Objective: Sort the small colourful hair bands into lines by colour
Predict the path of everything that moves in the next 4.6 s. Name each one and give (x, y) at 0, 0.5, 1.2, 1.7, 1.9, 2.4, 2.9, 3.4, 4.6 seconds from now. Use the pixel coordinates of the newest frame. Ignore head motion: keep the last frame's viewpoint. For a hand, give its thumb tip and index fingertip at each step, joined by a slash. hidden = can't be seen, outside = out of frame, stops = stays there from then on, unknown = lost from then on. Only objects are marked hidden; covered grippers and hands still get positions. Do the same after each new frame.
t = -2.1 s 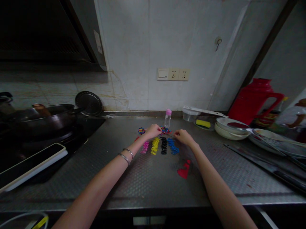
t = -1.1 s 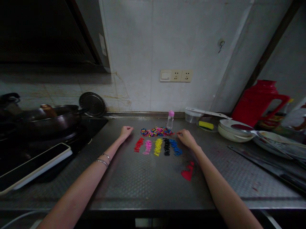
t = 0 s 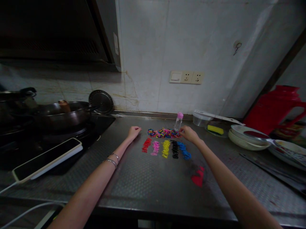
small red hair band: hidden (168, 125) (155, 129) (148, 135) (149, 138) hidden hidden hidden hidden
small blue hair band: hidden hidden hidden hidden hidden hidden (150, 131) (182, 136) (183, 139)
left hand: (141, 128)/(142, 130) (143, 128)/(143, 129) (154, 130)/(155, 131) (149, 135)/(150, 136) (148, 138)/(149, 139) (146, 132)/(147, 133) (149, 133)/(150, 133) (179, 139)/(180, 140) (180, 140)/(181, 142)
right hand: (180, 133)/(180, 133) (169, 126)/(169, 126) (157, 129)/(156, 129) (165, 130)/(164, 131) (166, 130)/(166, 130) (158, 136)/(156, 137) (163, 131)/(161, 131) (184, 134)/(182, 135) (184, 136)/(182, 136)

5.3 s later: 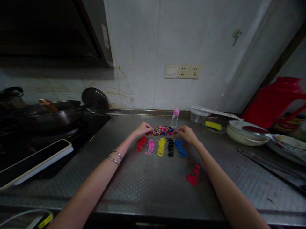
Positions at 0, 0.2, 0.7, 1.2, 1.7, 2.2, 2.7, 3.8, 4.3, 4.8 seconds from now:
small blue hair band: hidden hidden hidden (163, 131) (175, 140) (176, 141) hidden hidden hidden hidden
left hand: (153, 130)/(153, 132) (151, 129)/(152, 130) (149, 126)/(150, 127) (148, 126)/(149, 127) (148, 126)/(149, 127) (148, 126)/(149, 128) (146, 126)/(148, 127) (145, 124)/(146, 126) (142, 132)/(144, 132) (143, 135)/(145, 135)
right hand: (178, 131)/(178, 132) (177, 131)/(176, 131) (156, 135)/(155, 135) (163, 133)/(161, 133) (176, 141)/(174, 142) (177, 141)/(176, 143) (178, 135)/(177, 134) (175, 133)/(175, 135) (147, 135)/(145, 136) (150, 133)/(148, 134)

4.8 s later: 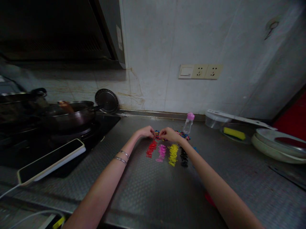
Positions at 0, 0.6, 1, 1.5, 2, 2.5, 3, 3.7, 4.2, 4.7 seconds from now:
small blue hair band: hidden hidden hidden hidden hidden (153, 135) (151, 135) (151, 134) (159, 129) (191, 147)
left hand: (154, 139)/(156, 138) (154, 138)/(156, 139) (155, 139)/(157, 139) (156, 140)/(158, 140) (154, 139)/(154, 139) (153, 133)/(152, 134) (148, 133)/(150, 134) (149, 134)/(151, 135) (156, 129)/(158, 129) (189, 150)/(190, 151)
right hand: (161, 137)/(159, 138) (158, 142)/(155, 143) (166, 137)/(163, 137) (164, 139)/(162, 139) (163, 138)/(161, 139) (162, 138)/(161, 139) (157, 137)/(156, 139) (170, 129)/(168, 130) (177, 124)/(175, 126) (194, 139)/(192, 139)

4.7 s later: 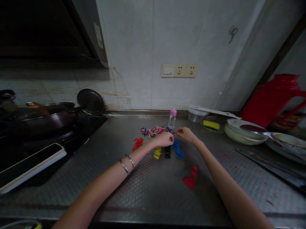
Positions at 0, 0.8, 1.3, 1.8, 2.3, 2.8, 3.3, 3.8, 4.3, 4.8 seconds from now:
left hand: (171, 143)/(173, 144) (134, 136)/(135, 137) (134, 140)/(135, 141) (134, 146)/(135, 146) (135, 141)/(136, 141) (134, 134)/(135, 134) stops
right hand: (177, 133)/(175, 134) (179, 135)/(177, 136) (178, 136)/(177, 137) (178, 136)/(176, 137) (174, 135)/(171, 135) (150, 137)/(151, 136) (151, 136)/(149, 135) (152, 134)/(151, 132) (162, 136)/(159, 134) (163, 138)/(160, 136)

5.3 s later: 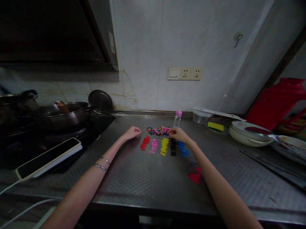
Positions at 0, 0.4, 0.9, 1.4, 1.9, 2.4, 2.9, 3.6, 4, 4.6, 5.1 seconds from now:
small yellow hair band: hidden hidden (153, 130) (164, 138) hidden hidden hidden hidden hidden hidden hidden
left hand: (141, 133)/(142, 134) (146, 133)/(147, 132) (152, 132)/(153, 132) (163, 138)/(164, 139) (151, 129)/(151, 130) (149, 131)/(150, 132) (152, 133)/(152, 134) (150, 130)/(150, 131) (149, 130)/(150, 131) (149, 132)/(150, 132) (157, 132)/(157, 133)
right hand: (171, 136)/(167, 134) (171, 135)/(168, 134) (173, 132)/(170, 132) (171, 136)/(172, 136) (172, 133)/(172, 135) (164, 134)/(163, 135) (162, 135)/(161, 137) (168, 133)/(167, 134) (169, 133)/(168, 134) (168, 133)/(167, 134) (175, 130)/(174, 130)

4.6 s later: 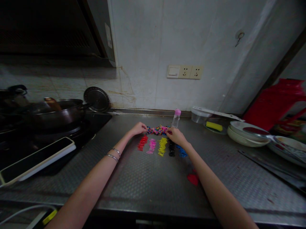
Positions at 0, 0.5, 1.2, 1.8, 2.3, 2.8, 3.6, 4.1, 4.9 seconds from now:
small blue hair band: hidden (155, 132) (181, 146) hidden hidden hidden hidden hidden hidden
left hand: (147, 131)/(148, 131) (155, 132)/(155, 132) (181, 147)/(181, 146) (143, 128)/(141, 130) (142, 128)/(141, 131) (141, 128)/(141, 131) (143, 130)/(143, 130) (147, 132)/(147, 132) (142, 129)/(142, 131)
right hand: (167, 133)/(166, 134) (174, 129)/(172, 130) (181, 127)/(179, 127) (180, 133)/(178, 130) (180, 132)/(179, 133) (181, 134)/(179, 134) (182, 134)/(180, 136) (181, 134)/(180, 136) (177, 132)/(176, 133)

